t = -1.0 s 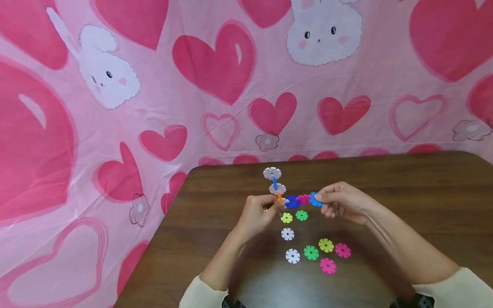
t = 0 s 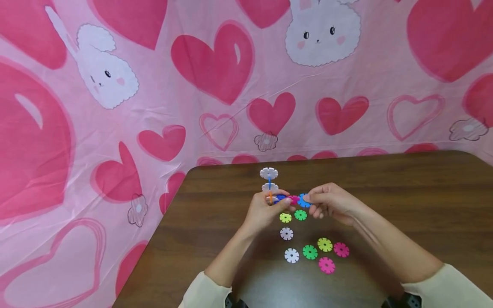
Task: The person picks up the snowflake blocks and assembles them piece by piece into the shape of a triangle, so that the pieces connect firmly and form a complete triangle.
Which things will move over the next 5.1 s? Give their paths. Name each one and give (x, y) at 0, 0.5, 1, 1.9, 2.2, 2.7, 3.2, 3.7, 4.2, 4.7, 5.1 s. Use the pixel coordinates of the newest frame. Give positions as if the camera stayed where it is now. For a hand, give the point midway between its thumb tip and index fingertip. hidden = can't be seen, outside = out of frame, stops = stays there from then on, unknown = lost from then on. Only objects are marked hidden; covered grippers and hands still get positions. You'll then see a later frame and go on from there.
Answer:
light blue snowflake block: (304, 200) (304, 202) (303, 203) (304, 199) (303, 197) (304, 190) (302, 190) (304, 193) (304, 195) (303, 195) (300, 196)
pink snowflake block: (341, 249) (341, 249) (341, 249) (341, 249) (341, 249) (340, 250) (326, 217) (322, 192) (320, 192) (316, 193) (312, 194)
right hand: (306, 203) (305, 205) (305, 207) (334, 236) (342, 251) (345, 253) (330, 221) (328, 194) (325, 194) (320, 195) (316, 197)

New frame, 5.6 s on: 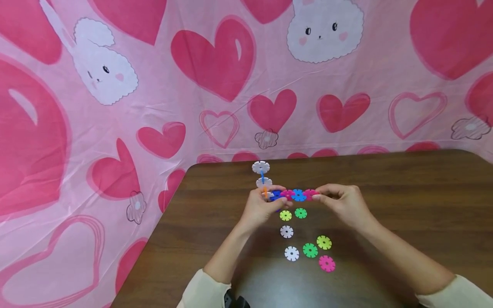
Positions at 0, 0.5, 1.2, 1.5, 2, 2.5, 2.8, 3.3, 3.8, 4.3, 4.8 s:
multicolored snowflake block assembly: (276, 195) (276, 190) (276, 195) (276, 192) (279, 182) (263, 190) (256, 189) stops
light blue snowflake block: (299, 195) (299, 190) (298, 195) (299, 192) (302, 181) (285, 187) (277, 186) (276, 184) (277, 185) stops
pink snowflake block: (310, 194) (312, 190) (310, 194) (311, 191) (313, 181) (297, 187) (289, 185) (288, 184) (288, 184) (288, 184) (291, 187)
green snowflake block: (300, 213) (300, 213) (300, 213) (300, 213) (300, 213) (300, 213) (300, 213) (300, 213) (303, 208) (308, 182) (305, 189)
left hand: (288, 196) (289, 192) (289, 197) (288, 193) (294, 191) (296, 186) (288, 185) (286, 185) (286, 185) (287, 186) (291, 188)
right hand: (315, 198) (317, 193) (313, 196) (313, 194) (316, 184) (303, 188) (299, 194) (299, 214) (303, 210) (309, 187) (307, 194)

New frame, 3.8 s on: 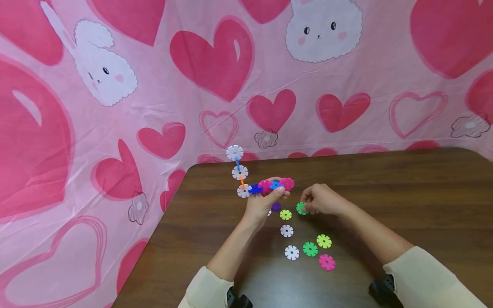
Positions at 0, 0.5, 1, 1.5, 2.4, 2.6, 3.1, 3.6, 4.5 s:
multicolored snowflake block assembly: (255, 189) (255, 190) (257, 191) (258, 194) (256, 192) (257, 192) (258, 193) (256, 186) (240, 184)
light blue snowflake block: (276, 185) (275, 185) (278, 188) (280, 191) (279, 189) (281, 191) (282, 191) (278, 185) (262, 181)
pink snowflake block: (287, 184) (287, 184) (290, 187) (292, 191) (289, 188) (290, 190) (291, 191) (289, 185) (273, 180)
green snowflake block: (302, 208) (307, 182) (303, 189) (303, 192) (301, 189) (301, 191) (302, 192) (300, 187) (284, 182)
left hand: (285, 185) (286, 186) (290, 188) (293, 193) (286, 185) (288, 187) (290, 188) (293, 189) (278, 181)
right hand: (303, 210) (308, 187) (306, 194) (306, 196) (304, 193) (304, 194) (304, 195) (303, 190) (286, 217)

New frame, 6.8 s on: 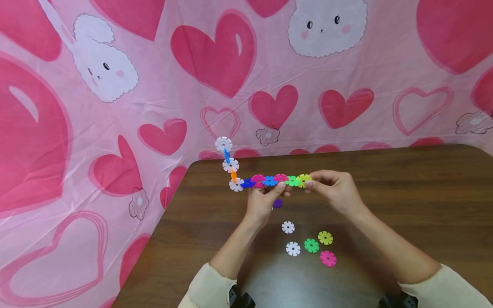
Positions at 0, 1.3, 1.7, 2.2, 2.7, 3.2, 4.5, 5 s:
multicolored snowflake block assembly: (248, 183) (263, 178) (264, 175) (266, 177) (268, 182) (269, 184) (276, 188) (292, 195)
light blue snowflake block: (270, 181) (285, 175) (286, 173) (287, 175) (289, 177) (289, 178) (295, 183) (311, 192)
pink snowflake block: (281, 179) (297, 175) (298, 172) (298, 173) (300, 176) (300, 176) (304, 182) (320, 191)
green snowflake block: (293, 181) (309, 176) (310, 174) (311, 173) (311, 175) (312, 175) (314, 182) (330, 192)
yellow snowflake block: (305, 181) (321, 176) (322, 174) (323, 172) (323, 173) (322, 173) (323, 180) (337, 193)
yellow snowflake block: (325, 238) (325, 238) (325, 238) (325, 238) (325, 238) (325, 238) (322, 223) (306, 164)
left hand: (287, 180) (238, 156) (251, 159) (260, 165) (252, 157) (248, 155) (261, 163) (282, 173)
right hand: (307, 183) (322, 178) (323, 177) (324, 173) (326, 174) (324, 180) (325, 222) (311, 166)

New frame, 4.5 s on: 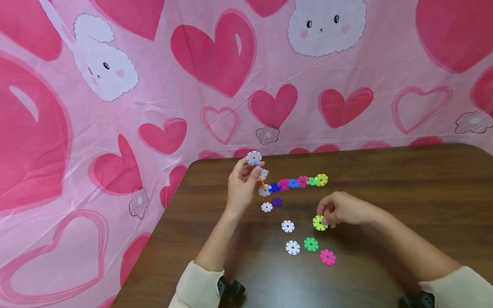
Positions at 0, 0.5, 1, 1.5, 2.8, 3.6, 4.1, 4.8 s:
multicolored snowflake block assembly: (274, 187) (291, 195) (294, 197) (295, 198) (281, 187) (283, 195) (285, 197) (289, 201)
light blue snowflake block: (293, 183) (309, 192) (312, 196) (315, 197) (298, 186) (302, 195) (303, 197) (308, 202)
pink snowflake block: (303, 181) (319, 191) (322, 196) (324, 198) (308, 186) (311, 195) (313, 198) (317, 204)
green snowflake block: (313, 181) (329, 192) (329, 199) hidden (318, 187) (320, 195) (323, 200) (328, 206)
yellow snowflake block: (321, 180) (335, 193) hidden hidden (326, 187) (330, 195) (331, 202) (337, 208)
yellow snowflake block: (320, 222) (304, 164) (296, 167) (294, 169) (277, 162) (281, 167) (284, 170) (288, 172)
green snowflake block: (311, 244) (311, 244) (311, 244) (311, 244) (311, 244) (303, 221) (305, 174) (303, 171)
left hand: (260, 162) (281, 172) (287, 175) (289, 179) (273, 169) (276, 175) (280, 177) (283, 180)
right hand: (323, 222) (309, 166) (301, 168) (298, 170) (310, 240) (309, 224) (313, 177) (310, 173)

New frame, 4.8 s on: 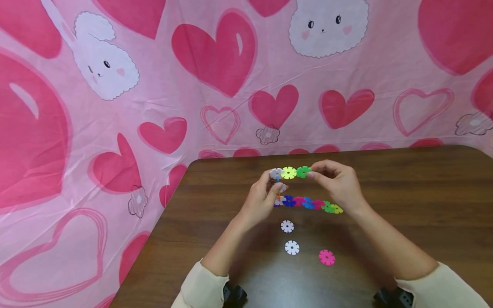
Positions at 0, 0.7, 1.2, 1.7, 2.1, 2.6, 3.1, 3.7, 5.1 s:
multicolored snowflake block assembly: (289, 201) (290, 202) (294, 205) (294, 208) (286, 209) (277, 208) (272, 205) (273, 205) (277, 210)
light blue snowflake block: (308, 203) (309, 204) (313, 206) (315, 210) (306, 211) (296, 209) (290, 203) (292, 205) (297, 211)
pink snowflake block: (317, 204) (319, 204) (323, 206) (325, 211) (316, 213) (305, 209) (300, 202) (302, 204) (306, 211)
green snowflake block: (328, 207) (329, 207) (334, 210) (336, 216) (326, 217) (316, 210) (310, 203) (311, 205) (316, 212)
yellow snowflake block: (337, 209) (338, 210) (337, 214) (336, 217) (335, 219) (324, 212) (318, 202) (319, 204) (324, 212)
yellow snowflake block: (289, 173) (289, 173) (290, 176) (288, 180) (287, 179) (273, 180) (267, 175) (269, 177) (276, 183)
green snowflake block: (303, 172) (303, 169) (302, 174) (299, 178) (298, 178) (284, 177) (277, 171) (278, 172) (287, 179)
pink snowflake block: (327, 258) (327, 258) (327, 258) (327, 258) (327, 258) (327, 258) (327, 258) (324, 258) (302, 176)
left hand: (283, 181) (284, 181) (286, 185) (284, 188) (288, 181) (283, 180) (274, 174) (276, 176) (284, 183)
right hand: (311, 173) (310, 171) (307, 177) (304, 181) (303, 180) (302, 196) (319, 253) (327, 264) (307, 177)

